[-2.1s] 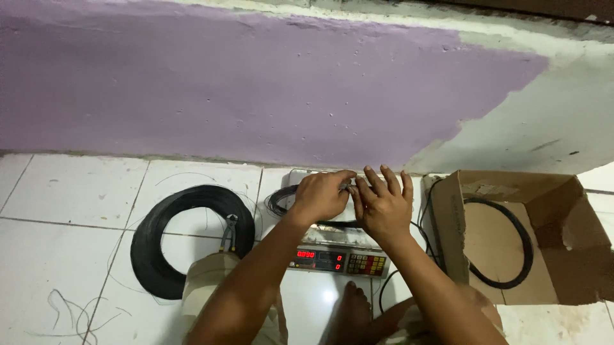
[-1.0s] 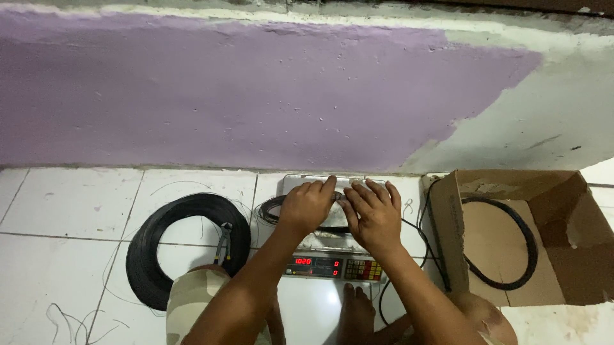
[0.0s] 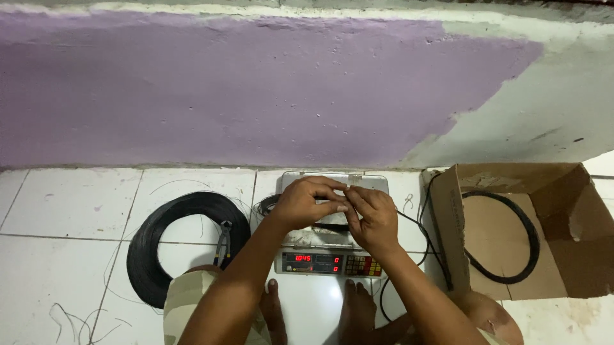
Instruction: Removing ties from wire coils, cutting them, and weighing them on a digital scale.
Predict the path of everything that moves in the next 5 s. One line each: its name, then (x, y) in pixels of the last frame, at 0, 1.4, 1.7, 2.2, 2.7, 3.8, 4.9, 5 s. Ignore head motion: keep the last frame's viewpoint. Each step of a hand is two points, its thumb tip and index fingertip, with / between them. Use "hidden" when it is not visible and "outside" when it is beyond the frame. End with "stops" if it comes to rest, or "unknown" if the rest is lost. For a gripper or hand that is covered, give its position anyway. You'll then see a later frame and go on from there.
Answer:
black wire coil: (324, 211) (323, 211) (323, 209) (323, 213) (322, 212) (334, 226) (324, 196) (324, 198)
left hand: (345, 208)/(342, 203) (341, 204)/(342, 197) (334, 196)/(336, 189) (334, 195)/(333, 204) (334, 200)/(332, 193) (338, 232)/(341, 230) (325, 244)/(325, 243) (323, 247)/(325, 243)
right hand: (343, 202)/(344, 192) (351, 207)/(342, 186) (351, 208)/(343, 184) (346, 209)/(339, 189) (347, 208)/(338, 192) (352, 229)/(339, 229) (342, 243)/(333, 235) (342, 243)/(334, 234)

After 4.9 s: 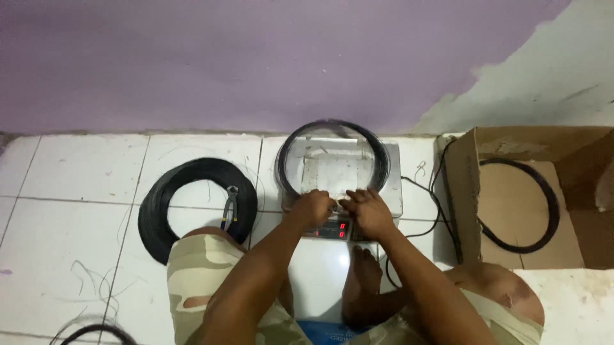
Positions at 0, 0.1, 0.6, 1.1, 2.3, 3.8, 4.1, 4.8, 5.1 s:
black wire coil: (332, 163) (332, 165) (334, 166) (335, 166) (333, 167) (352, 162) (363, 157) (316, 200) (276, 194)
left hand: (332, 211)/(333, 211) (330, 214)/(332, 211) (343, 224)/(342, 184) (341, 224)/(343, 185) (317, 221)/(318, 213) (352, 213)/(347, 217) (356, 223)/(354, 224) (318, 236)/(313, 240) (280, 237)/(275, 241)
right hand: (349, 210)/(341, 203) (350, 211)/(342, 202) (347, 210)/(345, 186) (347, 210)/(346, 186) (351, 220)/(347, 201) (370, 218)/(368, 218) (381, 226)/(377, 224) (341, 236)/(335, 230) (305, 231)/(297, 225)

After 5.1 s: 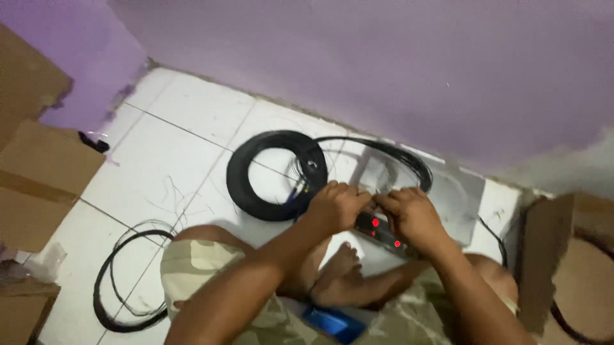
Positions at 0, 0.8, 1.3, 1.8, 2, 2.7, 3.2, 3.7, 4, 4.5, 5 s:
black wire coil: (365, 171) (283, 160) (194, 181) (218, 182) stops
black wire coil: (137, 281) (137, 281) (137, 281) (137, 281) (137, 281) (141, 275) (144, 277) (149, 276) stops
thin wire loop: (149, 269) (149, 269) (149, 269) (149, 269) (149, 269) (149, 269) (148, 265) (146, 269) (119, 257) (119, 233) (129, 246)
left hand: (369, 200)/(360, 203) (290, 200)/(288, 196) (203, 208)/(202, 212) (226, 220)/(225, 222) (230, 223)/(229, 223) (195, 275)/(186, 274) (179, 287)/(180, 295) (179, 302)/(176, 307) (162, 290)/(158, 292) (162, 261)/(162, 263) (159, 269)/(163, 277)
right hand: (383, 210)/(377, 202) (303, 190)/(299, 190) (221, 202)/(214, 204) (237, 214)/(228, 212) (231, 218)/(222, 214) (191, 260)/(183, 260) (196, 266)/(200, 270) (193, 273)/(195, 279) (177, 259)/(176, 266) (175, 235)/(167, 238) (185, 246)/(177, 249)

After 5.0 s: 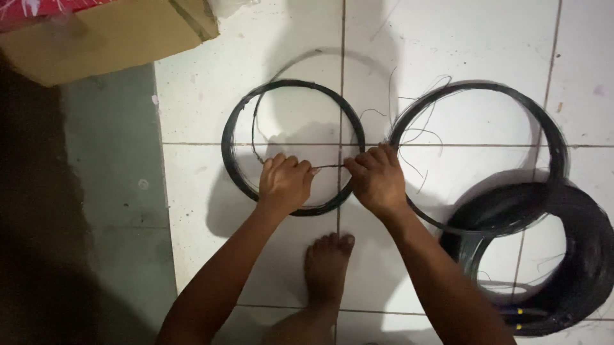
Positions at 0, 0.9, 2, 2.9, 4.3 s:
black wire coil: (294, 148) (294, 148) (294, 148) (285, 182) outside
left hand: (315, 167)/(306, 172) (318, 171)/(314, 169) (301, 173)/(309, 170) (296, 256)/(286, 248) outside
right hand: (355, 172)/(347, 163) (364, 167)/(354, 164) (361, 176)/(352, 168) (318, 244)/(329, 248) outside

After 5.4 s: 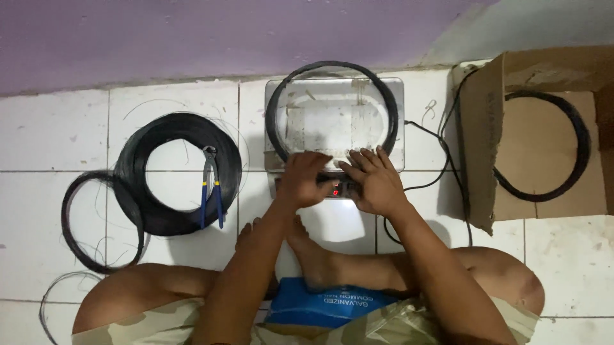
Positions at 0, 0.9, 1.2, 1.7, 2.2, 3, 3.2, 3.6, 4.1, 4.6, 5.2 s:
black wire coil: (332, 120) (328, 118) (330, 119) (332, 122) (332, 121) (317, 123) (314, 121) (254, 125) (141, 170) (152, 154) (501, 120)
left hand: (335, 185)/(330, 159) (314, 180)/(319, 163) (308, 185)/(313, 172) (315, 186)/(315, 173) (319, 184)/(316, 176) (305, 177)/(302, 174) (308, 177)/(297, 180) (254, 187)/(247, 191) (168, 233)/(171, 226) (179, 218)/(180, 221) (436, 179)/(446, 177)
right hand: (351, 191)/(342, 166) (346, 186)/(341, 158) (346, 185)/(345, 169) (343, 191)/(349, 179) (345, 191)/(349, 182) (331, 182)/(331, 176) (329, 187)/(328, 179) (287, 192)/(286, 185) (192, 224)/(195, 221) (214, 206)/(210, 206) (516, 213)/(486, 190)

